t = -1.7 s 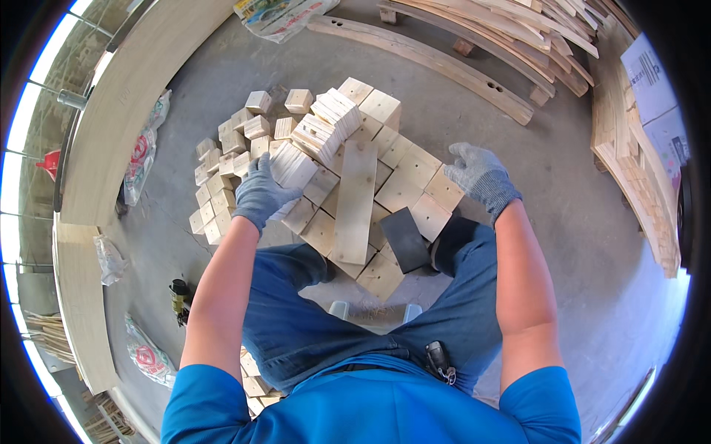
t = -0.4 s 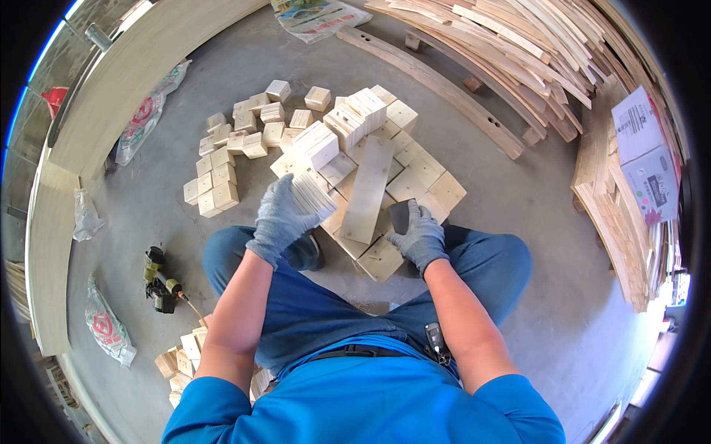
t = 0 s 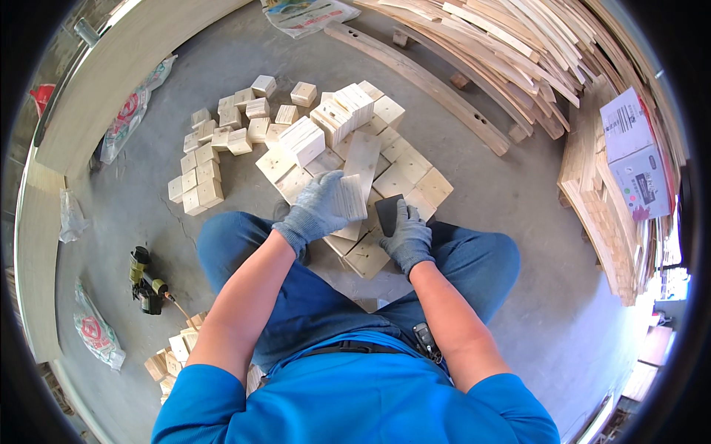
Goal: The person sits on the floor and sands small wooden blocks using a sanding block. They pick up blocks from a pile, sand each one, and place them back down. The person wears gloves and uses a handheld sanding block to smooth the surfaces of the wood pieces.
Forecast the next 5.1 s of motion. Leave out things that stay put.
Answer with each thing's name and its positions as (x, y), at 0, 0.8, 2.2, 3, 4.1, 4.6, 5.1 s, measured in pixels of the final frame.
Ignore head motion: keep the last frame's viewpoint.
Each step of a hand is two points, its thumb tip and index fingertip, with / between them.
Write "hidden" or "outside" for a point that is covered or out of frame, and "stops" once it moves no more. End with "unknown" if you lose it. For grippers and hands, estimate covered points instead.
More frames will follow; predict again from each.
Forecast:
dark sanding block: (391, 215) (380, 204) (350, 185) (343, 164) (362, 188) (369, 189) (345, 165)
left hand: (347, 221)/(338, 174) (356, 229)/(335, 175) (361, 224)/(347, 179) (352, 203)/(348, 180) (327, 219)/(317, 189) (333, 216)/(324, 188) (344, 208)/(337, 182)
right hand: (381, 239)/(405, 200) (374, 228)/(398, 188) (349, 205)/(355, 172) (344, 187)/(345, 157) (333, 186)/(335, 155) (336, 184)/(343, 158) (341, 190)/(347, 161)

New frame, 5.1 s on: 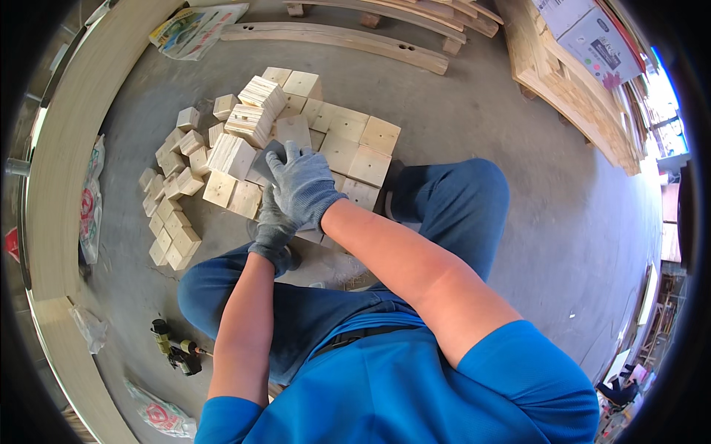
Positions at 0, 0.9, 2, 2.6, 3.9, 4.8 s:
dark sanding block: (271, 162) (291, 187) (310, 176) (326, 205) (298, 176) (316, 198)
left hand: (300, 199)/(283, 177) (322, 205)/(296, 172) stops
right hand: (282, 186)/(276, 156) (299, 211)/(290, 175) (317, 194)/(307, 159) (333, 225)/(319, 191) (304, 197)/(292, 162) (324, 219)/(309, 183)

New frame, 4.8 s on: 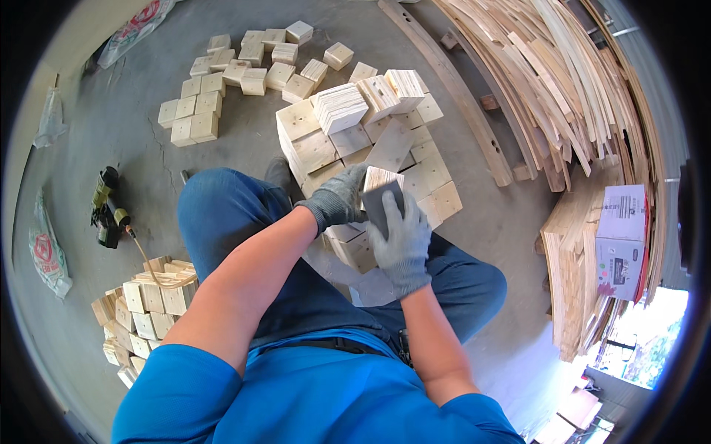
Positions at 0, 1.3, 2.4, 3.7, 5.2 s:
dark sanding block: (383, 208) (381, 176) hidden (486, 181) (472, 177)
stack of thin wooden squares: (381, 183) (382, 202) stops
left hand: (369, 216)/(370, 166) (319, 173)/(322, 141) (402, 194)/(408, 186) (411, 171)/(411, 165) (413, 198)/(410, 198)
right hand: (373, 228)/(390, 193) (376, 200)/(384, 170) (363, 192)/(362, 168) (516, 188)/(492, 158) (507, 186)/(475, 147)

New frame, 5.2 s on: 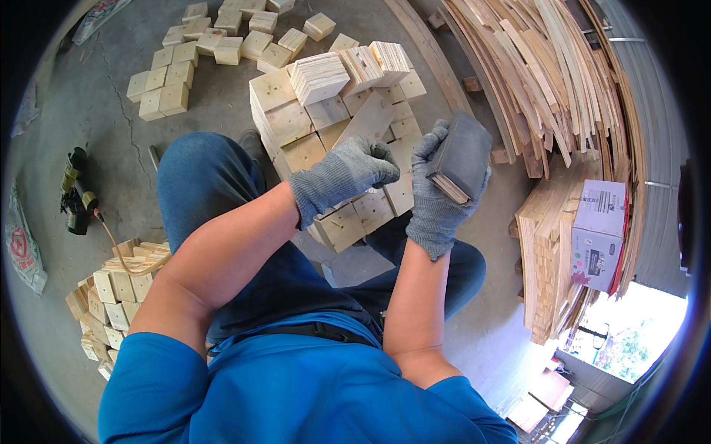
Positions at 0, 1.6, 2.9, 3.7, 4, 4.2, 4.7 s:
dark sanding block: (459, 159) (472, 165) (464, 158) (477, 162) (465, 160) (462, 157) (458, 156)
left hand: (395, 177)/(392, 177) (390, 156)/(382, 155) (411, 187)/(406, 180) (400, 183)/(397, 180) (410, 192)/(408, 185) stops
right hand: (495, 172)/(463, 129) (505, 183)/(476, 135) (497, 169)/(464, 125) (510, 176)/(479, 131) (502, 174)/(468, 128) (498, 170)/(464, 126) (492, 172)/(458, 127)

